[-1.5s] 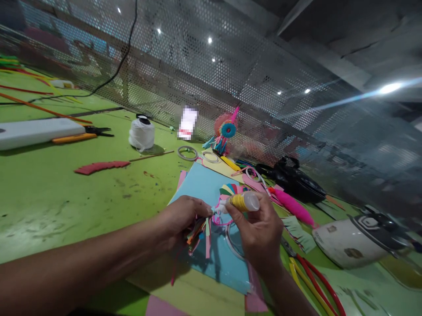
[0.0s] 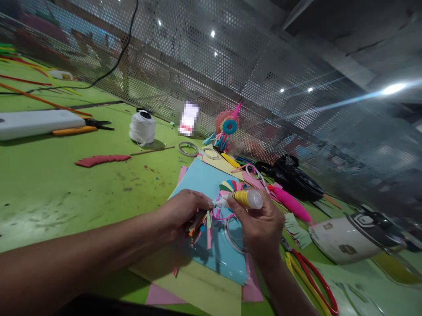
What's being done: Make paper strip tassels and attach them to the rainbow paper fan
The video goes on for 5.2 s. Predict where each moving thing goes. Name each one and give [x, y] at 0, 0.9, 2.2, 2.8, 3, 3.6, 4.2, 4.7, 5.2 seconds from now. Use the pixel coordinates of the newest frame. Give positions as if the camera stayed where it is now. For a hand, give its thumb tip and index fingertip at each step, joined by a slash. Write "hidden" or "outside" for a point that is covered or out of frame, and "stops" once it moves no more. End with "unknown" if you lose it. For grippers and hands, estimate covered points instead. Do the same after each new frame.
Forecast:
glue bottle with yellow label: [243, 198] [239, 197] [242, 195] [244, 189] [241, 190] [243, 199] [244, 200] [246, 202] [239, 206]
right hand: [230, 199]/[237, 197] [227, 201]/[233, 193] [230, 194]/[239, 193] [236, 188]/[238, 186] [233, 191]/[237, 186] [229, 202]/[235, 195] [231, 199]/[237, 198] [231, 202]/[238, 201] [227, 209]/[232, 204]

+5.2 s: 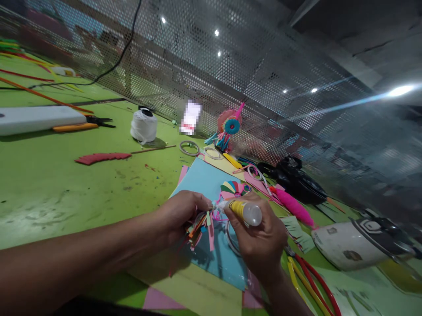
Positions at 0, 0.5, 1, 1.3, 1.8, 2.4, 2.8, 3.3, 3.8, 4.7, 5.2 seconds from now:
glue bottle with yellow label: [242, 210] [269, 202] [257, 209] [279, 200] [280, 206] [309, 201] [280, 201] [277, 202] [273, 202] stops
multicolored paper strip tassel: [200, 227] [202, 224] [202, 227] [201, 226] [203, 228] [199, 221] [202, 228] [198, 224] [199, 229] [200, 239] [209, 223]
left hand: [215, 209]/[213, 210] [215, 206]/[216, 210] [216, 209]/[217, 213] [219, 210]/[222, 213] [220, 211]/[225, 214] [213, 206]/[214, 208] [218, 215]/[217, 220] [216, 210]/[216, 216] [218, 216]/[218, 222] [223, 226]/[222, 232] [217, 223]/[221, 226]
right hand: [228, 212]/[235, 207] [253, 200]/[260, 196] [239, 210]/[250, 203] [265, 197]/[265, 196] [260, 207]/[265, 201] [287, 197]/[295, 192] [270, 188]/[271, 193] [259, 192]/[257, 185] [228, 226]/[220, 216] [221, 234]/[227, 226] [222, 225]/[228, 223]

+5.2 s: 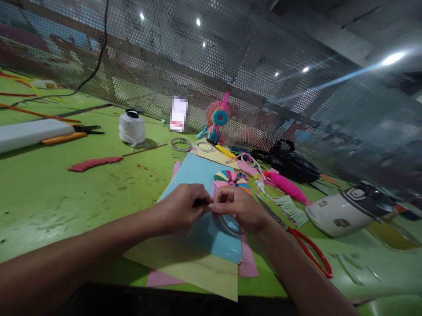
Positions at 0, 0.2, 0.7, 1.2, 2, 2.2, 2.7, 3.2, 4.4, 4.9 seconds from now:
multicolored paper strip tassel: [200, 208] [198, 206] [193, 203] [188, 208] [190, 213] [190, 214] [190, 210] [186, 209] [188, 213] [164, 199]
left hand: [208, 207]/[213, 210] [209, 203]/[210, 204] [209, 197]/[207, 196] [209, 193]/[205, 195] [209, 198]/[209, 199] [211, 199]/[208, 200] [212, 195]/[208, 197] [206, 192]/[204, 193] [203, 186]/[206, 193] [191, 188]/[185, 191]
right hand: [210, 208]/[217, 206] [211, 196]/[218, 201] [207, 192]/[212, 201] [214, 182]/[213, 193] [212, 200]/[209, 193] [212, 199]/[208, 194] [209, 191]/[211, 190] [223, 182]/[222, 181] [209, 196]/[208, 188] [230, 190]/[228, 190]

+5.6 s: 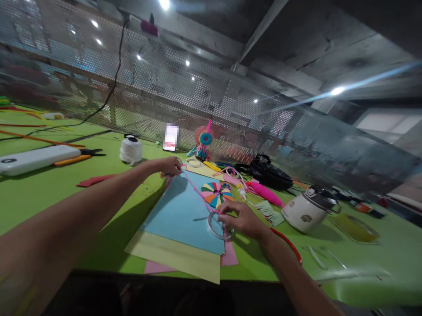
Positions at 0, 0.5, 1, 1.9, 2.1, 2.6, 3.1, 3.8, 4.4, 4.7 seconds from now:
left hand: [178, 174]/[178, 175] [175, 179]/[175, 177] [167, 156]/[167, 159] [199, 228]/[194, 233] [198, 229]/[189, 232] [199, 222]/[183, 224] [194, 205]/[178, 209] [187, 214]/[185, 217] [185, 204]/[184, 209] [189, 216]/[188, 220]
right hand: [219, 216]/[219, 216] [231, 185]/[228, 184] [236, 183]/[233, 183] unknown

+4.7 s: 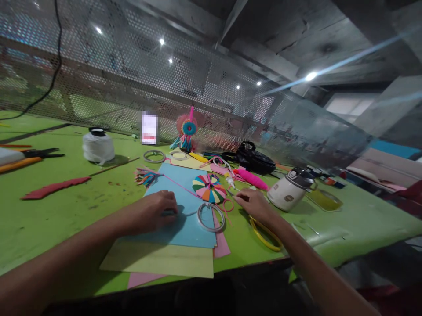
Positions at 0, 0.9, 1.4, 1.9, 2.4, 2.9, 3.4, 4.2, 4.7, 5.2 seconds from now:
thin white tape roll: [211, 217] [231, 215] [234, 231] [251, 233] [256, 234] [297, 251] [242, 257] [235, 238] [240, 232] [252, 251]
left hand: [176, 216]/[176, 218] [206, 210]/[204, 214] [203, 208]/[200, 218] [192, 221]/[202, 217] [178, 197]/[185, 193] [181, 208]/[184, 208] [166, 237]/[168, 243] [164, 239]/[162, 248] unknown
right hand: [233, 198]/[233, 205] [235, 200]/[229, 200] [231, 213]/[227, 217] [240, 223]/[235, 225] [247, 226]/[243, 228] [282, 236]/[271, 231] [234, 236]/[231, 242] [200, 213]/[194, 220] [225, 216]/[227, 218] [247, 235]/[243, 236]

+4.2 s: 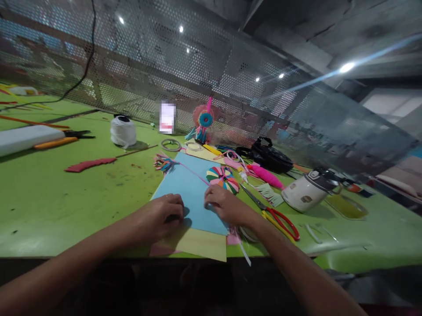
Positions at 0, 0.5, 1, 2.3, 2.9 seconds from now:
thin white tape roll: [247, 229] [252, 225] [264, 244] hidden [271, 224]
right hand: [214, 202]/[208, 208] [238, 208]/[239, 210] [260, 228]/[255, 229] unknown

